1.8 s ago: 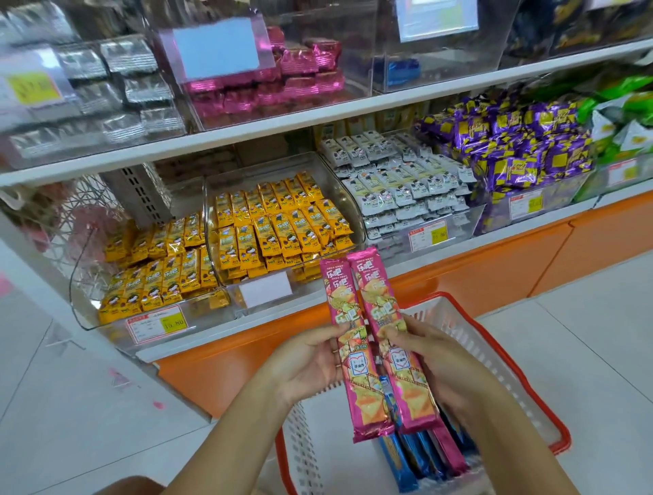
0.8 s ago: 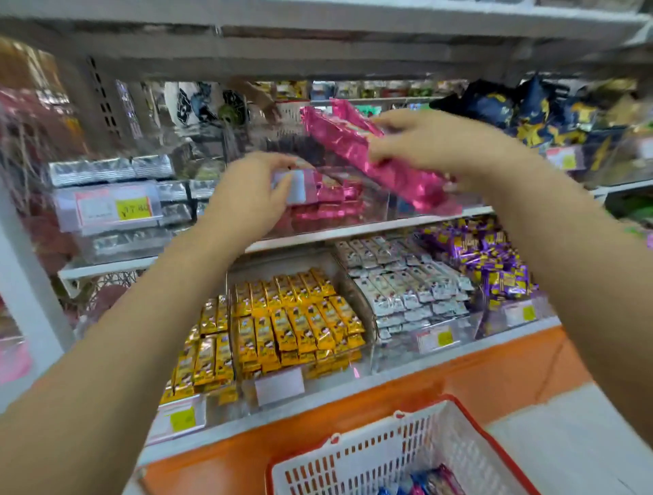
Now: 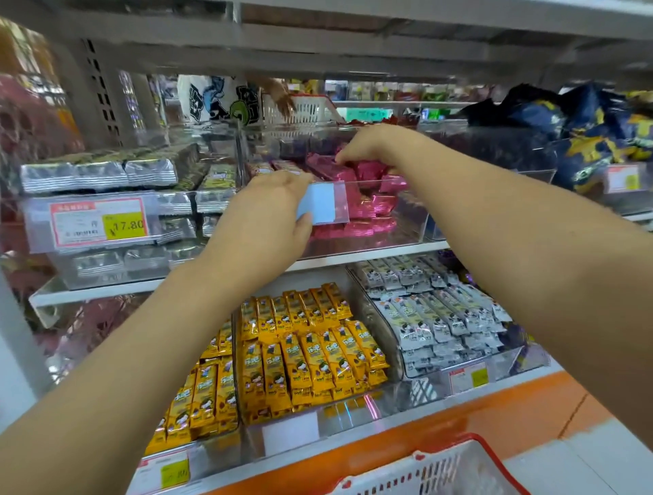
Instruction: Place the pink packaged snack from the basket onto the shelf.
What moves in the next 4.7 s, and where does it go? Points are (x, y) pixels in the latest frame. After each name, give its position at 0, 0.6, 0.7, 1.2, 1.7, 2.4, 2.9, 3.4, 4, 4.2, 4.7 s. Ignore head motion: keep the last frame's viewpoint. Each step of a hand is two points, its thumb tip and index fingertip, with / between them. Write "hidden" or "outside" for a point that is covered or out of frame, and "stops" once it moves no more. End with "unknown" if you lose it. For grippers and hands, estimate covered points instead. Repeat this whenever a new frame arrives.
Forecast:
left hand: (308, 206)/(307, 162) (308, 208)/(309, 159) (308, 209)/(308, 160) (306, 209)/(308, 160) (304, 207)/(307, 159) (365, 491)/outside outside outside outside outside outside
right hand: (333, 161)/(348, 158) (309, 170)/(327, 160) (309, 173)/(326, 164) (303, 171)/(324, 166) (318, 141)/(320, 150) (441, 460)/(441, 458) outside outside outside outside outside

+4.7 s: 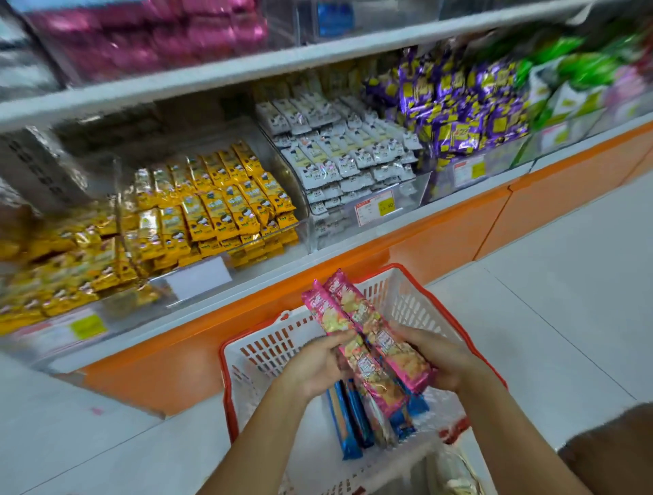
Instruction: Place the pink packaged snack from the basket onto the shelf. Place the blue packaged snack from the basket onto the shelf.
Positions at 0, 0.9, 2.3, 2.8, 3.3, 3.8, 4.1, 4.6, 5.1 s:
pair of pink snack packs: (367, 344) (245, 127) outside outside hidden hidden hidden hidden hidden
pair of blue snack packs: (408, 414) (408, 414) (408, 414) (408, 414) (408, 414) (408, 414) (352, 291) (352, 300) (356, 299)
silver snack pack: (379, 418) (379, 418) (379, 418) (379, 418) (379, 418) (379, 418) (379, 418) (339, 350) (340, 368)
left hand: (364, 334)/(364, 333) (255, 79)/(280, 104) (16, 14)/outside (40, 38)/outside (261, 323)/(247, 339) (249, 366)/(251, 363) (288, 380)/(288, 376) (338, 404)/(337, 402) (339, 403)/(340, 402)
right hand: (378, 327)/(364, 342) (306, 227)/(297, 111) outside outside (310, 284)/(335, 286) (385, 377)/(388, 366) (377, 380)/(404, 361) (369, 390)/(405, 372) (377, 388)/(388, 392)

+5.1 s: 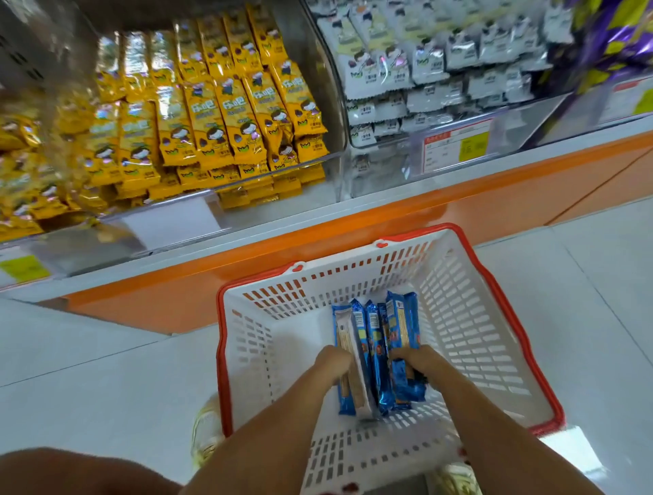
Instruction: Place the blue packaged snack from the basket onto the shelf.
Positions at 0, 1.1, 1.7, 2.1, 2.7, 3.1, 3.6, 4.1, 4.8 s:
silver snack pack: (354, 362) (336, 423) stops
left hand: (347, 367)/(347, 366) (347, 295)/(387, 296) (381, 312)/(403, 299) (386, 278)/(388, 262) (341, 306)/(342, 257) (284, 389)/(310, 324) (144, 159)/(156, 141) (22, 70)/(44, 58) unknown
right hand: (392, 359)/(403, 367) (395, 395)/(440, 356) (396, 386)/(467, 347) (361, 381)/(443, 309) (417, 279)/(316, 165) (442, 292)/(390, 214) (248, 228)/(354, 141) (55, 400)/(119, 78) unknown

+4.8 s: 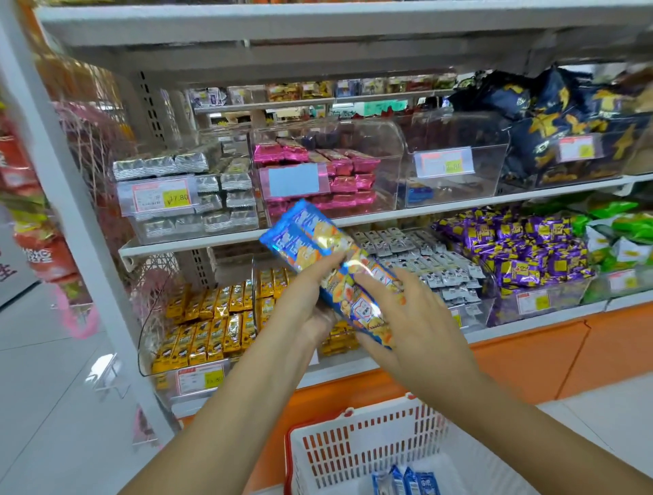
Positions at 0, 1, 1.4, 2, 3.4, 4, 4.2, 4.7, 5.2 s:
pair of blue snack packs: (339, 272) (452, 145) (449, 162) (442, 188) hidden hidden hidden hidden (444, 189)
pair of blue snack packs: (419, 483) (419, 483) (419, 483) (419, 483) (419, 483) (403, 415) (412, 427) (434, 419) (489, 384)
left hand: (353, 256)/(352, 255) (409, 153)/(414, 136) unknown
right hand: (359, 337)/(362, 274) (435, 156)/(444, 147) unknown

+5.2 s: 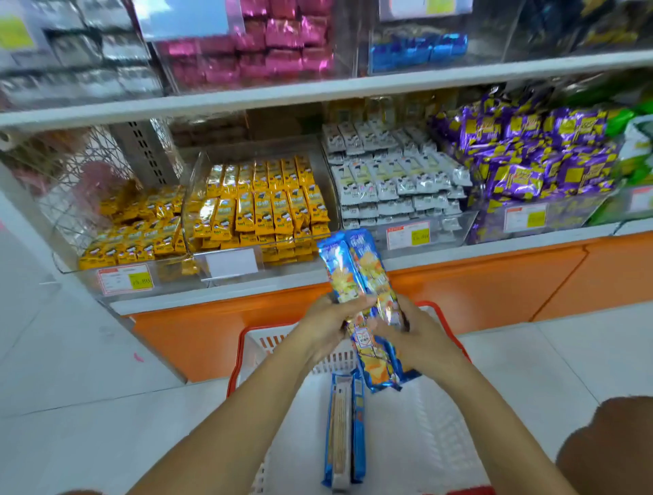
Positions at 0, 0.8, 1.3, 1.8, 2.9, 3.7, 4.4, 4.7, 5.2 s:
pair of blue snack packs: (367, 309) (382, 145) outside (450, 13) (437, 32) (464, 38) stops
silver snack pack: (342, 434) (342, 434) (342, 434) (342, 434) (342, 434) (342, 434) (336, 419) (301, 421) (278, 404)
left hand: (376, 304)/(376, 297) (413, 136)/(408, 133) outside outside (358, 13)/outside (261, 350)/(263, 333) (239, 382)/(232, 393) (237, 381)/(231, 386) (237, 381)/(231, 386)
right hand: (367, 321)/(368, 294) (391, 225)/(410, 144) outside (433, 1)/(447, 1) outside/(376, 5) (387, 341)/(364, 324) (334, 412)/(350, 418) (323, 433)/(324, 432) (325, 435)/(374, 405)

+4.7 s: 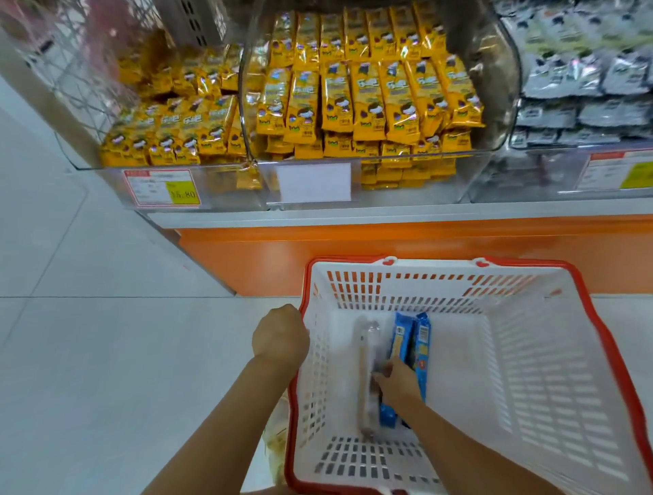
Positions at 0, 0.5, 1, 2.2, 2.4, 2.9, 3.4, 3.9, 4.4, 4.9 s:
pair of blue snack packs: (407, 365) (411, 368) (397, 365) outside outside hidden hidden hidden hidden hidden
left hand: (298, 322)/(291, 325) (297, 321)/(290, 324) (294, 326)/(290, 319) outside outside unknown
right hand: (381, 378)/(383, 378) (381, 378)/(440, 359) (380, 370)/(381, 373) outside outside unknown

